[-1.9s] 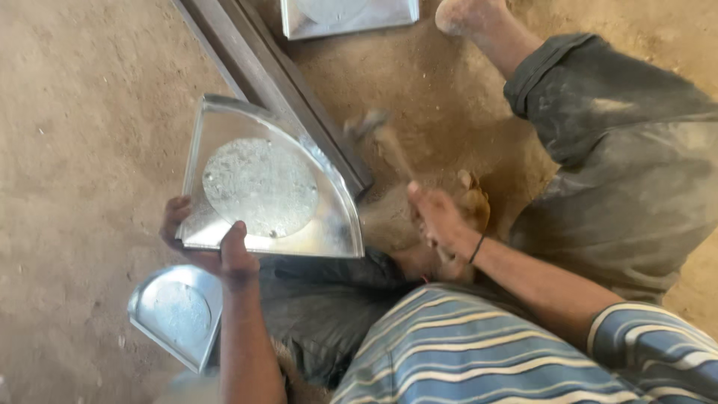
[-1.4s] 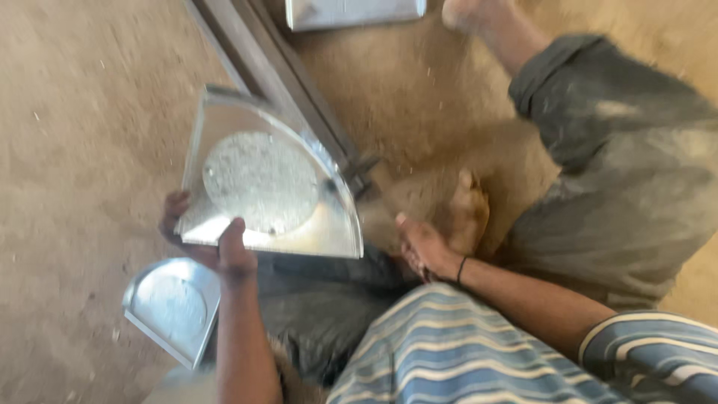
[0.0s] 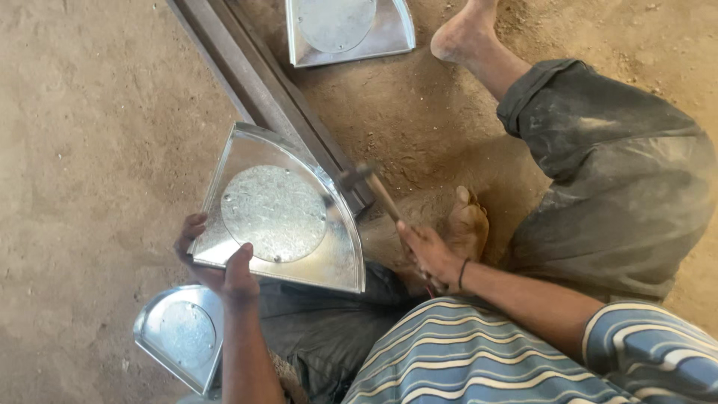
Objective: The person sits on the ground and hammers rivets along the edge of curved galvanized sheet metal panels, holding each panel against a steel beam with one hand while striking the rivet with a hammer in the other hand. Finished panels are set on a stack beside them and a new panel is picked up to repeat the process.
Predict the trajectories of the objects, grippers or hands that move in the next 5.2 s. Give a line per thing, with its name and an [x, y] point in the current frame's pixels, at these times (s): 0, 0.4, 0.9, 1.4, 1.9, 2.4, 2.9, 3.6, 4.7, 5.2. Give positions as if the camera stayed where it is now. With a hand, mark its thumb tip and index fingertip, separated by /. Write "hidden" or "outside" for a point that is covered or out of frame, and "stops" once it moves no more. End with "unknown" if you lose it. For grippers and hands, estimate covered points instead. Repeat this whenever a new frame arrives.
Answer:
wooden-handled hammer: [388, 209] [391, 209] [422, 186] [391, 212] [407, 207] [393, 201] [387, 211] [397, 206] [392, 189] [429, 179]
quarter-circle galvanized metal panel: [276, 213] [278, 218] [275, 215] [272, 210] [275, 216] [275, 214] [277, 216] [280, 226] [284, 236] [284, 240]
left hand: [244, 255]/[200, 230] [244, 257]/[201, 234] [243, 257]/[202, 231] [243, 254]/[200, 235] [243, 255]/[199, 231] [244, 255]/[200, 228] [245, 259]/[199, 232] [244, 263]/[204, 238] [244, 272]/[206, 241] [242, 273]/[206, 239]
right hand: [401, 226]/[409, 251] [398, 225]/[409, 242] [421, 208]/[418, 239] [400, 226]/[407, 255] [410, 221]/[412, 245] [402, 222]/[406, 247] [398, 226]/[407, 252] [413, 216]/[413, 240] [413, 218]/[413, 247] [420, 209]/[416, 233]

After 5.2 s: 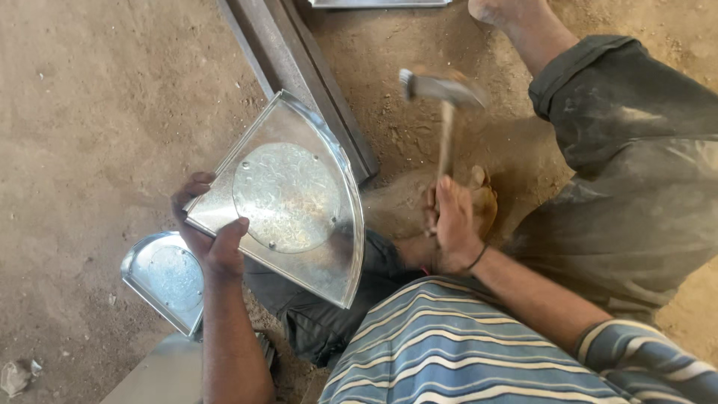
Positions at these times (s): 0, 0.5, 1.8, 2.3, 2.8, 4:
wooden-handled hammer: [447, 151] [398, 180] [394, 172] [416, 179] [409, 163] [408, 173]
quarter-circle galvanized metal panel: [286, 198] [284, 194] [284, 194] [296, 205] [298, 207] [283, 202]
left hand: [239, 227]/[202, 186] [238, 229]/[196, 192] [237, 227]/[198, 190] [245, 228]/[205, 196] [233, 214]/[228, 198] [292, 233]/[254, 232]
right hand: [431, 182]/[423, 207] [414, 191]/[412, 223] [401, 196]/[404, 224] [407, 182]/[416, 208] [387, 173]/[400, 187] [360, 216]/[362, 215]

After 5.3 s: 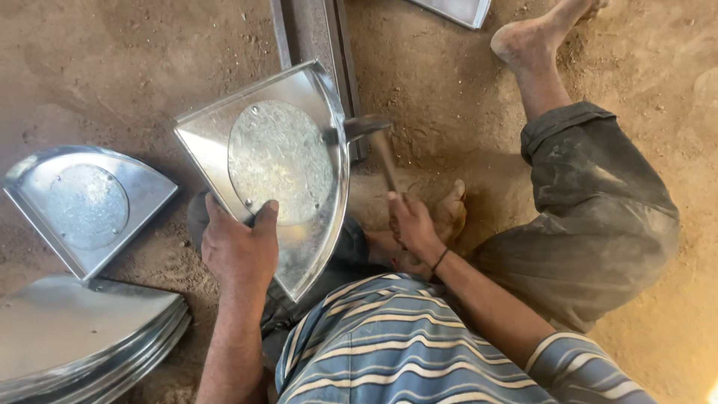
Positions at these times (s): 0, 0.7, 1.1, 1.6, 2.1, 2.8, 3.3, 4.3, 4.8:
wooden-handled hammer: [389, 177] [387, 183] [395, 160] [433, 169] [396, 172] [397, 155] [386, 181] [438, 160] [374, 178]
quarter-circle galvanized metal panel: [276, 168] [271, 166] [271, 171] [270, 180] [269, 169] [266, 185] [262, 183] [264, 193] [263, 182]
left hand: [275, 208]/[208, 196] [271, 207]/[206, 192] [269, 212]/[213, 190] [264, 218]/[208, 195] [263, 213]/[208, 186] [255, 228]/[200, 203] [250, 224]/[190, 199] [252, 232]/[191, 209] [253, 226]/[194, 200]
right hand: [405, 190]/[403, 207] [401, 195]/[391, 224] [404, 192]/[392, 219] [412, 190]/[400, 215] [393, 197]/[384, 228] [396, 187]/[389, 215] [391, 191]/[379, 219] [411, 187]/[403, 210] [385, 193]/[379, 215]

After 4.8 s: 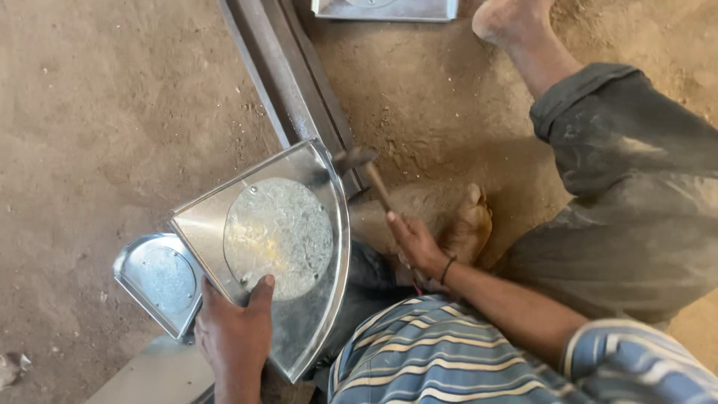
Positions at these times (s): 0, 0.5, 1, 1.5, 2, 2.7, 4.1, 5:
wooden-handled hammer: [384, 202] [410, 192] [399, 193] [421, 205] [392, 200] [388, 188] [400, 193] [409, 188]
quarter-circle galvanized metal panel: [274, 241] [274, 242] [273, 248] [277, 257] [274, 257] [273, 265] [264, 268] [273, 262]
left hand: [272, 284]/[220, 273] [272, 283]/[219, 272] [267, 288]/[216, 270] [267, 297]/[221, 278] [265, 295]/[214, 277] [262, 302]/[218, 281] [247, 307]/[203, 289] [267, 303]/[214, 287]
right hand: [400, 213]/[401, 234] [402, 209]/[400, 237] [401, 219]/[399, 248] [413, 222]/[404, 232] [402, 216]/[403, 241] stops

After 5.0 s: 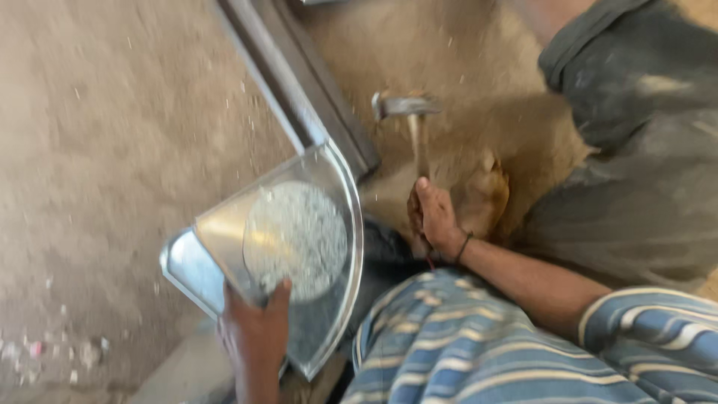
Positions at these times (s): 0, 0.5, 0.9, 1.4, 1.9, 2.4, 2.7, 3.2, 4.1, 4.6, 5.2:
wooden-handled hammer: [420, 159] [395, 174] [408, 163] [390, 174] [388, 174] [390, 177] [390, 180] [417, 166] [424, 166] [412, 186] [413, 193]
quarter-circle galvanized metal panel: [291, 245] [289, 244] [288, 246] [285, 247] [284, 250] [288, 251] [289, 253] [301, 222] [297, 195] outside outside
left hand: [289, 284]/[240, 272] [286, 283]/[239, 269] [283, 286]/[234, 272] [279, 288]/[232, 269] [275, 289]/[229, 269] [283, 285]/[236, 271] [282, 291]/[236, 274] [273, 251]/[279, 248] [263, 236]/[269, 222] outside outside
right hand: [415, 186]/[415, 212] [407, 193]/[411, 217] [410, 186]/[412, 215] [399, 186]/[405, 211] [399, 181]/[405, 208] [401, 186]/[406, 214] [402, 191]/[409, 222] [402, 181]/[412, 192] [402, 182]/[409, 192] [395, 196]/[410, 208] [392, 196]/[405, 211]

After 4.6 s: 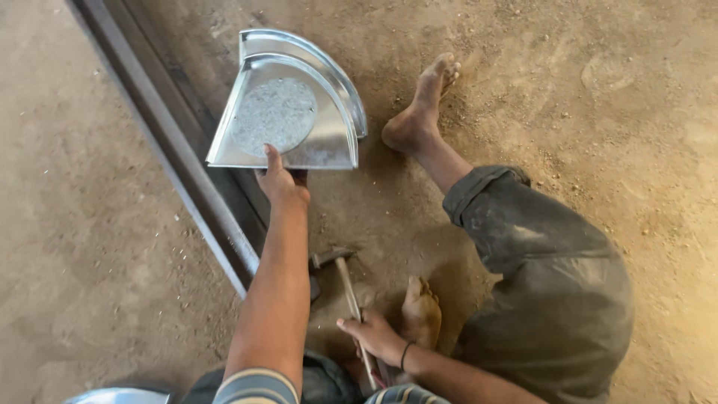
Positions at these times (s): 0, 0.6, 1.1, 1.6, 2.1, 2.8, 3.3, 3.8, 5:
wooden-handled hammer: [351, 303] [352, 311] [355, 285] [402, 272] [400, 263] [391, 262] [391, 262] [391, 262] [390, 247]
quarter-circle galvanized metal panel: [278, 117] [287, 93] stops
quarter-circle galvanized metal panel: [118, 397] [118, 397] [118, 397] [118, 397] [118, 397] [118, 397] [118, 397] [118, 397] outside
long steel beam: [179, 140] [179, 140] [179, 140] [179, 140] [179, 140] [171, 179] [167, 161] [139, 202] [139, 202]
left hand: [266, 136]/[257, 138] [283, 134]/[284, 136] [115, 396]/[122, 378] outside outside [255, 266]/[262, 281] [276, 263]/[288, 275] [235, 279]/[246, 283] outside
right hand: [336, 319]/[351, 330] [332, 320]/[346, 334] [332, 305]/[345, 313] [380, 302]/[394, 306] [378, 295]/[393, 298] [295, 285]/[295, 249] [329, 272]/[320, 235] [389, 289]/[392, 261] [357, 275]/[368, 265]

